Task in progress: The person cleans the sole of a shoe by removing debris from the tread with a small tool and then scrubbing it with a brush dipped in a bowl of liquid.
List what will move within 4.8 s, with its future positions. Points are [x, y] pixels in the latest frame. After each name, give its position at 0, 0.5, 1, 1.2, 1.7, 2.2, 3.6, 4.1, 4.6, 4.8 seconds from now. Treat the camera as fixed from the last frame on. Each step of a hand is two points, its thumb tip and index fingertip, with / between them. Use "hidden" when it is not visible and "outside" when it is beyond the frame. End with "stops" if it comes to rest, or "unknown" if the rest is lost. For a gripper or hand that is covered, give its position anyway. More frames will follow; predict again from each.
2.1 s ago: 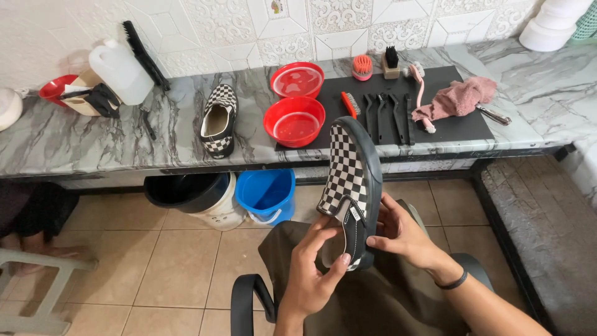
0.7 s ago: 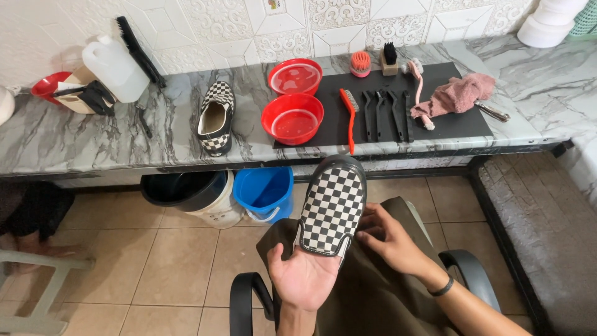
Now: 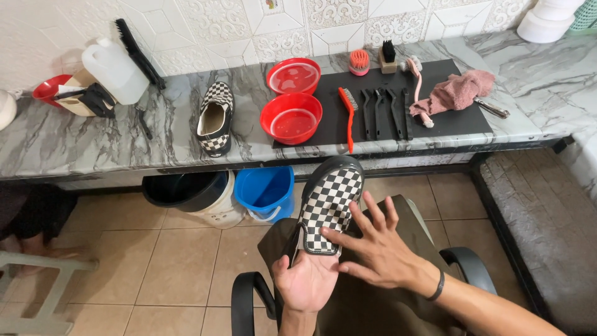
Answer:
checkered slip-on shoe: [326, 210] [315, 221] [311, 224] [314, 224] [317, 226] [318, 223] [228, 167] [240, 114] [243, 121] [243, 121]
left hand: [283, 253]/[321, 209] [304, 269]/[321, 216] [297, 263]/[327, 218] [290, 260]/[327, 217] [297, 257]/[333, 218] [287, 249]/[330, 219] [218, 166]/[218, 160] [228, 90]/[234, 91] [219, 109]/[223, 110] [218, 130]/[216, 124]
right hand: [339, 265]/[326, 227] [346, 248]/[334, 213] [332, 267]/[330, 225] [335, 259]/[332, 226] [337, 247]/[343, 248] [343, 254]/[349, 251] [425, 218]/[422, 215] stops

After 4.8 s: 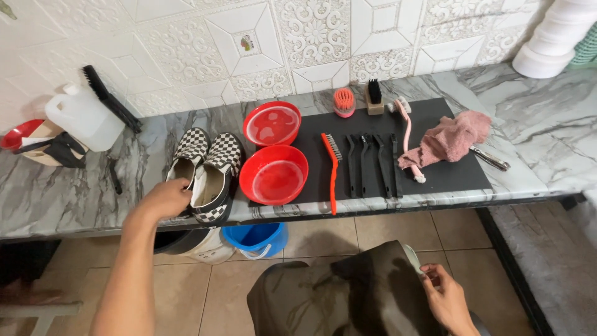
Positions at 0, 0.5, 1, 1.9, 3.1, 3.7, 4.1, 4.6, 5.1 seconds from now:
checkered slip-on shoe: [186, 166] [126, 198] [239, 250] [306, 279] [304, 282] [320, 294] [315, 290] [318, 294] [321, 293]
small metal pick tool: [489, 159] [489, 159] [489, 159] [485, 151] [374, 313] outside outside outside outside
left hand: [186, 193]/[188, 182] [96, 243]/[100, 244] outside [268, 319]/[295, 294] outside/[292, 319] outside/[309, 325] outside/[306, 320] outside/[309, 319] [303, 333]/outside
right hand: [424, 277]/[421, 274] [428, 283]/[424, 279] [374, 312]/[362, 294] [480, 172]/[491, 148] outside/[365, 325] outside outside outside outside

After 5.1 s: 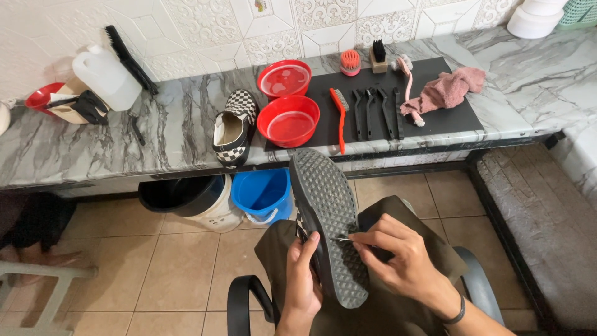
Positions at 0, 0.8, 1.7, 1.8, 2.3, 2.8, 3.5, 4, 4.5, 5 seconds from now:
small metal pick tool: [354, 241] [351, 241] [362, 241] [352, 246] [357, 242] [357, 248] [349, 247] [368, 245] [352, 255] [343, 252]
left hand: [317, 232]/[317, 240] [320, 235]/[322, 234] [321, 237]/[319, 227] [321, 236]/[319, 225] [320, 234]/[323, 223] [322, 235]/[324, 224] [322, 233]/[325, 226] stops
right hand: [356, 244]/[352, 240] [356, 243]/[353, 239] [363, 244]/[358, 238] [357, 248]/[354, 244] [359, 244]/[356, 240] [357, 251]/[354, 247] [350, 254]/[348, 248] [369, 241]/[362, 246] [352, 259]/[350, 254] [346, 257]/[343, 255]

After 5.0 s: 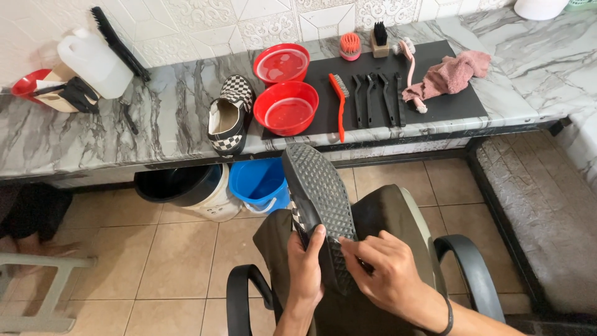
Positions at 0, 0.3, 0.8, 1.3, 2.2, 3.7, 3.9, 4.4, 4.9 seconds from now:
checkered slip-on shoe: [320, 215] [337, 224] [325, 220] [321, 217] [321, 215] [325, 217] [325, 217] [327, 217] [329, 221]
small metal pick tool: [342, 242] [368, 246] [359, 243] [361, 242] [364, 241] [376, 227] [371, 232] stops
left hand: [319, 226]/[321, 218] [329, 231]/[331, 221] [315, 232]/[318, 216] [320, 234]/[318, 226] [328, 237]/[328, 234] [323, 238]/[323, 228] [323, 238]/[323, 226] [321, 235]/[322, 224] [317, 232]/[318, 224]
right hand: [346, 247]/[343, 245] [370, 241]/[371, 252] [364, 246]/[363, 251] [363, 246]/[362, 245] [365, 244]/[363, 247] [378, 231]/[380, 240] [373, 235]/[375, 244] stops

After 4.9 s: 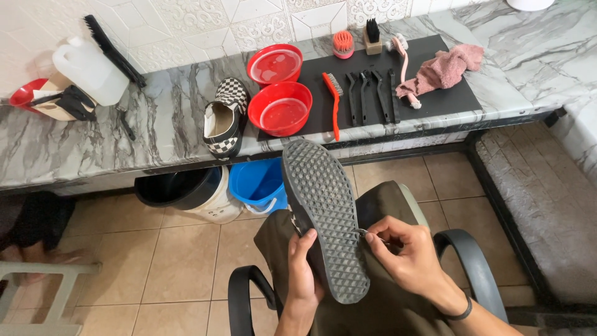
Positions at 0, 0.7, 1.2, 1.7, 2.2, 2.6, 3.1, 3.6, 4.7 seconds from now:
small metal pick tool: [367, 233] [367, 233] [370, 235] [369, 238] [361, 238] [365, 236] [376, 227] [376, 224] [363, 236]
left hand: [313, 232]/[315, 224] [315, 233]/[318, 220] [316, 234]/[319, 222] [324, 236]/[323, 229] [323, 236]/[324, 226] [325, 236]/[325, 227] [331, 233]/[331, 230] [328, 231]/[329, 226] [324, 230]/[323, 226]
right hand: [368, 235]/[372, 245] [369, 234]/[373, 243] [372, 236]/[375, 243] [367, 240]/[369, 242] [364, 240]/[365, 247] [368, 239]/[372, 247] [372, 232]/[375, 234] [372, 226]/[375, 231] [365, 241]/[371, 249]

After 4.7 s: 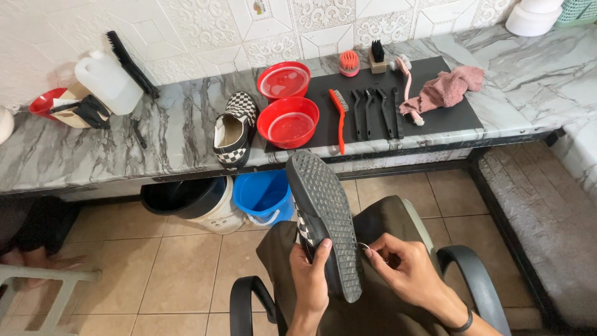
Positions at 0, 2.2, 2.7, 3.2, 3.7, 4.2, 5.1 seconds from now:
checkered slip-on shoe: [324, 226] [329, 219] [337, 229] [330, 232] [332, 233] [340, 248] [333, 220]
small metal pick tool: [367, 247] hidden hidden [421, 91] stops
wooden block brush with black bristles: [377, 57] [362, 24] [382, 77] [371, 141] [363, 163] [331, 234] [375, 55]
left hand: [328, 240]/[327, 236] [333, 245]/[318, 235] [340, 243]/[333, 243] [337, 239]/[333, 235] [340, 237]/[335, 235] [329, 234]/[337, 232] [332, 236]/[329, 245]
right hand: [368, 252]/[374, 261] [379, 22]/[386, 9] [398, 87]/[408, 67] [384, 149]/[396, 136] [378, 178]/[394, 160] [347, 250]/[358, 230] [375, 72]/[386, 68]

